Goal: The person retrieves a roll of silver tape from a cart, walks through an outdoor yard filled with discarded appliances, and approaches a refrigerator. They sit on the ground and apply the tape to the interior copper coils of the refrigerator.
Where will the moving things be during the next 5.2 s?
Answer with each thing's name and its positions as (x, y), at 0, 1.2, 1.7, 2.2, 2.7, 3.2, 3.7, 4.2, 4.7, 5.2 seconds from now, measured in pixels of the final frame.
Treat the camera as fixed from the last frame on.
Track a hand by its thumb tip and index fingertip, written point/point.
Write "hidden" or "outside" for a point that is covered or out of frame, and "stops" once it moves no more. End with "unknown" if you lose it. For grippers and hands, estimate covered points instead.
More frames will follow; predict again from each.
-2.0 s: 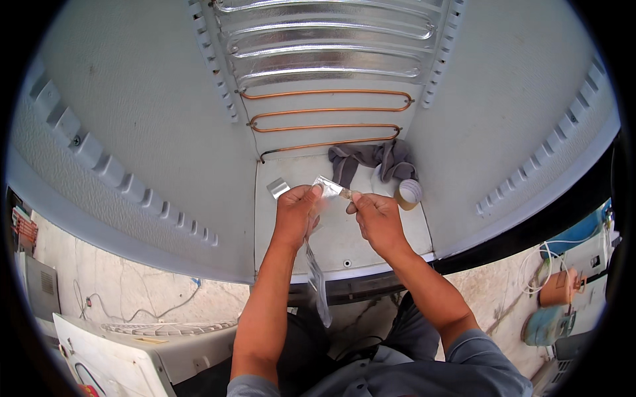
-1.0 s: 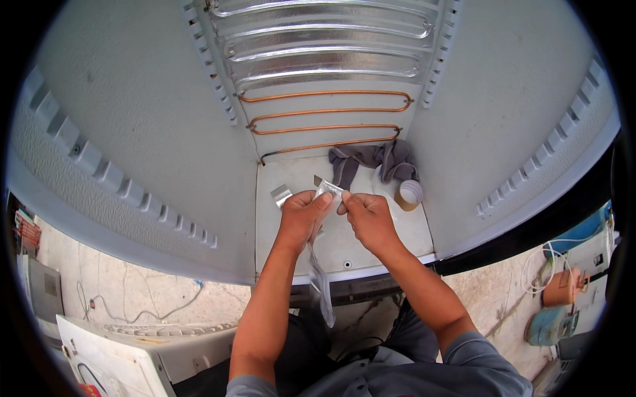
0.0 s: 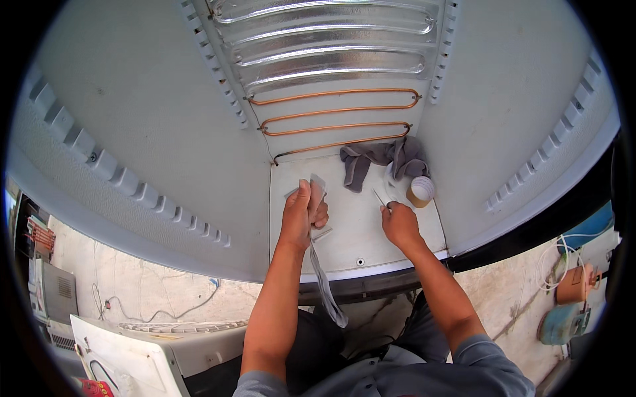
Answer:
snap-off cutter blade: (381, 199) (378, 205) (378, 205) (378, 205) (378, 211) (397, 203) (356, 200) (360, 199) (363, 205) (367, 200)
silver foil tape strip: (319, 268) (325, 242) (375, 231) (324, 217) (333, 250) (334, 243) (340, 247) (343, 247) stops
left hand: (304, 178)/(318, 200) (275, 188)/(289, 192) (335, 199)/(315, 161) (345, 217)/(344, 210) (305, 196)/(321, 201) (294, 182)/(311, 187) (306, 184)/(324, 188) (311, 183)/(325, 189) (311, 183)/(325, 194) (317, 185)/(331, 196)
right hand: (384, 206)/(387, 214) (324, 263)/(333, 253) (370, 169)/(358, 172) (341, 201)/(341, 217) (377, 215)/(388, 212) (394, 216)/(398, 214) (372, 206)/(367, 210) (384, 201)/(375, 213) (386, 206)/(379, 196) (386, 204)/(382, 193)

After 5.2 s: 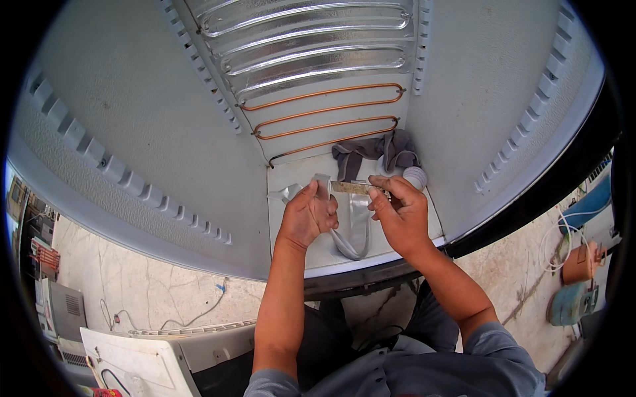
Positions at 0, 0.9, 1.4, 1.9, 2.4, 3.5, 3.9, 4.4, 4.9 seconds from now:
snap-off cutter blade: (352, 188) (353, 184) (348, 187) (375, 179) (412, 216) stops
silver foil tape strip: (340, 241) (345, 229) (348, 230) (340, 219) (323, 210) (349, 190) (353, 205) (368, 204) (355, 208)
silver foil tape strip: hidden hidden hidden hidden hidden (346, 186) (318, 191) (369, 189) (369, 189)
left hand: (308, 181)/(322, 191) (337, 187)/(349, 193) (348, 192)/(353, 203) (345, 210)/(350, 206) (292, 176)/(302, 165) (327, 185)/(328, 184) (341, 201)/(335, 201) (358, 202)/(361, 212) (336, 185)/(342, 185)
right hand: (373, 192)/(370, 183) (362, 192)/(364, 202) (362, 188)/(362, 205) (391, 182)/(385, 195) (340, 241)/(347, 227) (371, 188)/(378, 191) (375, 225)/(381, 206) (375, 212)/(381, 200) (369, 221)/(373, 211)

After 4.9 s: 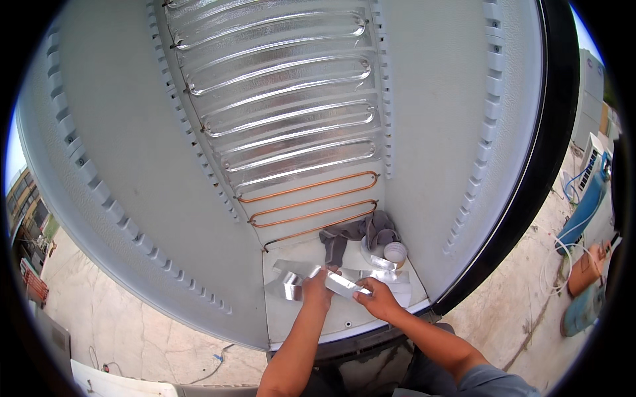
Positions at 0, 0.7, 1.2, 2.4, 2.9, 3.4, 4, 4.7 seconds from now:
silver foil tape strip: (341, 285) (344, 300) (340, 302) (341, 296) (350, 306) (358, 315) (367, 316) (381, 312)
left hand: (322, 267)/(328, 266) (301, 258)/(306, 255) (304, 258)/(311, 256) (329, 253)/(337, 250) (345, 256)/(347, 252) (366, 270)/(367, 263) (374, 276)/(376, 267) (381, 278)/(382, 273)
right hand: (354, 294)/(357, 286) (369, 237)/(375, 220) (363, 89)/(378, 70) (336, 234)/(332, 240) (356, 259)/(357, 256) (380, 270)/(378, 270) (379, 272)/(377, 274) (388, 275)/(388, 277)

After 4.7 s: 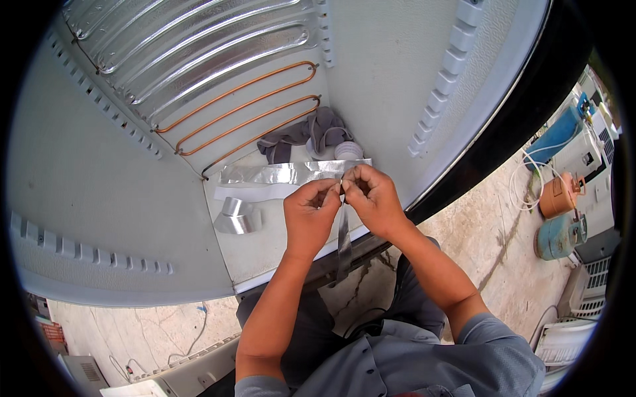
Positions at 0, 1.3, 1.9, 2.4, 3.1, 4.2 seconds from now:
silver foil tape strip: (344, 233) (351, 233) (343, 237) (354, 239) (352, 237) (321, 206)
left hand: (337, 189)/(338, 183) (330, 194)/(337, 193) (327, 195)/(333, 194) (332, 195)/(338, 196) (327, 194)/(333, 195) (272, 191)/(270, 188)
right hand: (345, 185)/(346, 188) (344, 197)/(348, 193) (337, 196)/(339, 197) (344, 199)/(345, 197) (346, 198)/(346, 197) (492, 213)/(488, 214)

